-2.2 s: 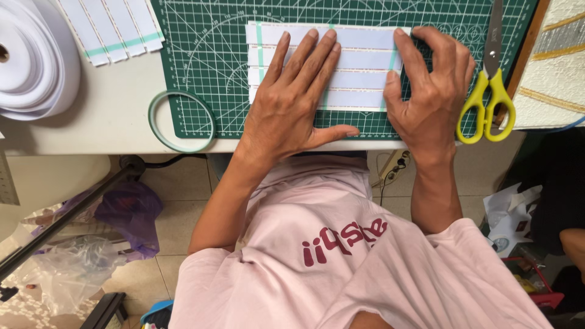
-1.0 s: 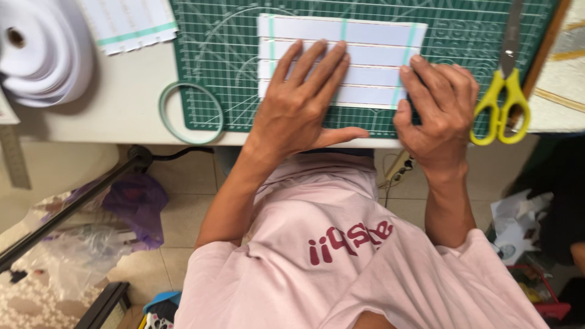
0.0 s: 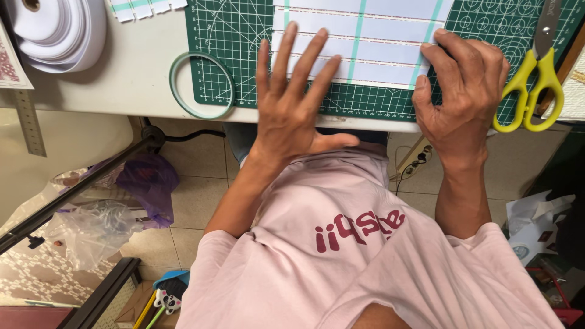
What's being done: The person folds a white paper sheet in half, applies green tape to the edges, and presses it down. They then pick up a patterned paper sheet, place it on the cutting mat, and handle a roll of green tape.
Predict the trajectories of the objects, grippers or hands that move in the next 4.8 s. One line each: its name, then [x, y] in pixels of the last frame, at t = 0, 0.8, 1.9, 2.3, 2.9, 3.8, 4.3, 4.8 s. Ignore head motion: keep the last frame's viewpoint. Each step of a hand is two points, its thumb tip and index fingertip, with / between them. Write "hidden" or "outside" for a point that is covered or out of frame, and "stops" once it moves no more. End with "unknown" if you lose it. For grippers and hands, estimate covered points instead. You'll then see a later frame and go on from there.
white paper sheet with taped ribbon strips: [357, 39] [357, 39] [357, 39] [357, 39] [357, 39] [357, 15] [362, 12] [364, 14]
left hand: [361, 144]/[339, 55] [360, 148]/[352, 75] [351, 167]/[352, 84] [356, 164]/[353, 83] [240, 76]/[238, 5] [381, 71]/[361, 21] [298, 54]/[293, 30] [234, 20]/outside
right hand: [425, 76]/[429, 55] [430, 87]/[423, 73] [418, 108]/[409, 90] [414, 114]/[411, 94] [514, 20]/outside outside outside outside

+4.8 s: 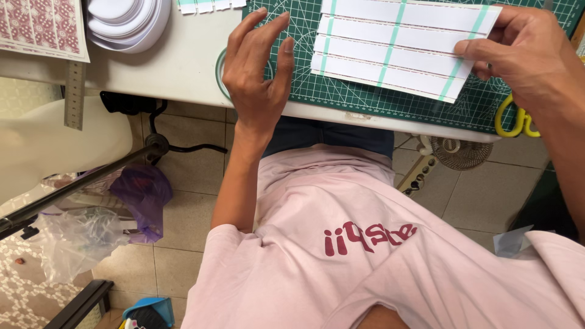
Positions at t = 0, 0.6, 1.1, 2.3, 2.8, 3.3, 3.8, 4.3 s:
white paper sheet with taped ribbon strips: [400, 48] [395, 45] [462, 22] [364, 76] [348, 77] [359, 50] [366, 47] [361, 37]
left hand: [290, 39]/[288, 22] [288, 38]/[284, 18] [332, 44]/[344, 29] [284, 127]/[315, 114] [296, 100]/[299, 91] [302, 11]/[285, 24] outside/[291, 8] outside
right hand: [460, 50]/[461, 38] [466, 35]/[465, 28] [522, 51]/[526, 28] [319, 135]/[321, 100] [443, 103]/[445, 92] [453, 78]/[460, 65] [455, 65]/[461, 53] [466, 50]/[466, 38]

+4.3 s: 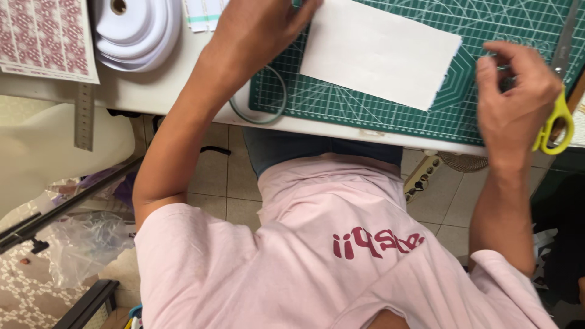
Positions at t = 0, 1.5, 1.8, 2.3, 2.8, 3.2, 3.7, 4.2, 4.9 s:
white paper sheet with taped ribbon strips: [379, 53] [369, 45] stops
left hand: [316, 10]/[306, 1] [345, 84]/[324, 14] [346, 84]/[323, 15] [345, 84]/[323, 15] [346, 86]/[322, 19] [346, 85]/[324, 16] [346, 86]/[323, 18] [345, 87]/[323, 17] [346, 88]/[317, 24]
right hand: [486, 61]/[486, 48] [363, 2]/outside [372, 5]/outside [369, 6]/outside [353, 1]/[344, 1] outside outside outside [365, 8]/[344, 3]

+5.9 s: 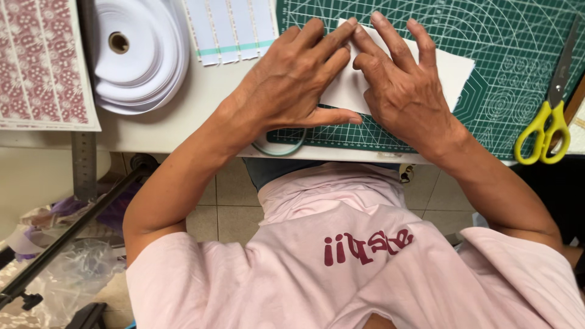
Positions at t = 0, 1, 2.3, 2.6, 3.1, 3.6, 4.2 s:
left hand: [360, 124]/[331, 51] [356, 124]/[322, 53] [397, 138]/[383, 53] stops
right hand: [370, 73]/[363, 63] [440, 73]/[435, 61] [429, 59]/[413, 46] [427, 54]/[415, 37] [412, 43]/[410, 32] [415, 55]/[418, 50] [413, 56]/[412, 26]

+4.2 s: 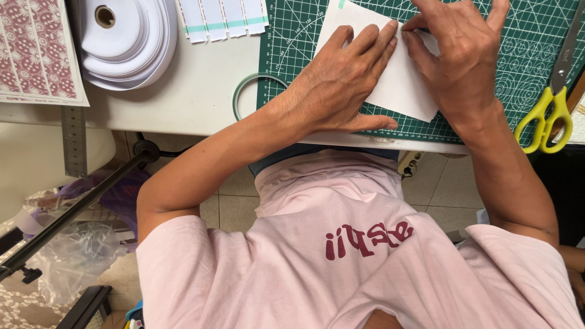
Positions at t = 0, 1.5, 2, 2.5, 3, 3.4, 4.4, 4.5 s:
left hand: [398, 128]/[384, 33] [392, 122]/[379, 34] [416, 80]/[407, 26] [443, 99]/[457, 53] [442, 100]/[456, 53] [441, 100]/[452, 55] [420, 83]/[453, 55] [421, 83]/[453, 55]
right hand: [419, 37]/[417, 2] [514, 25]/outside [484, 67]/[490, 42] [479, 70]/[483, 47] [479, 66]/[477, 48] [476, 61]/[483, 50] [477, 54]/[480, 43] [482, 53]/[485, 42]

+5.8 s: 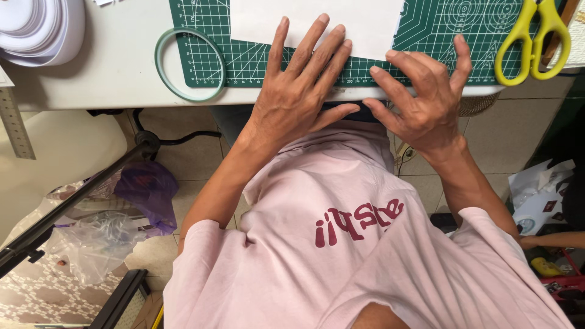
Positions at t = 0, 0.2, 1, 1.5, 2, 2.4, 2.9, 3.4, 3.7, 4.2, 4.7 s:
white paper sheet with taped ribbon strips: [318, 13] [318, 13] [318, 13] [318, 13] [318, 13] [318, 13] [318, 13] [318, 13] [318, 13] [338, 33] [342, 37]
left hand: [360, 109]/[347, 42] [368, 115]/[362, 44] [368, 124]/[359, 53] [367, 126]/[361, 53] [368, 136]/[362, 54] [368, 138]/[371, 58] [371, 136]/[368, 62] [375, 130]/[368, 60] [334, 96]/[301, 15] [321, 128]/[299, 51] [327, 123]/[312, 68]
right hand: [366, 103]/[376, 78] [366, 104]/[374, 78] [377, 69]/[381, 64] [377, 63]/[381, 60] [376, 61]/[388, 41] [381, 56]/[391, 36] [377, 56]/[395, 25] [377, 57]/[396, 28] [373, 75]/[394, 37] [366, 112]/[372, 60] [337, 109]/[337, 83]

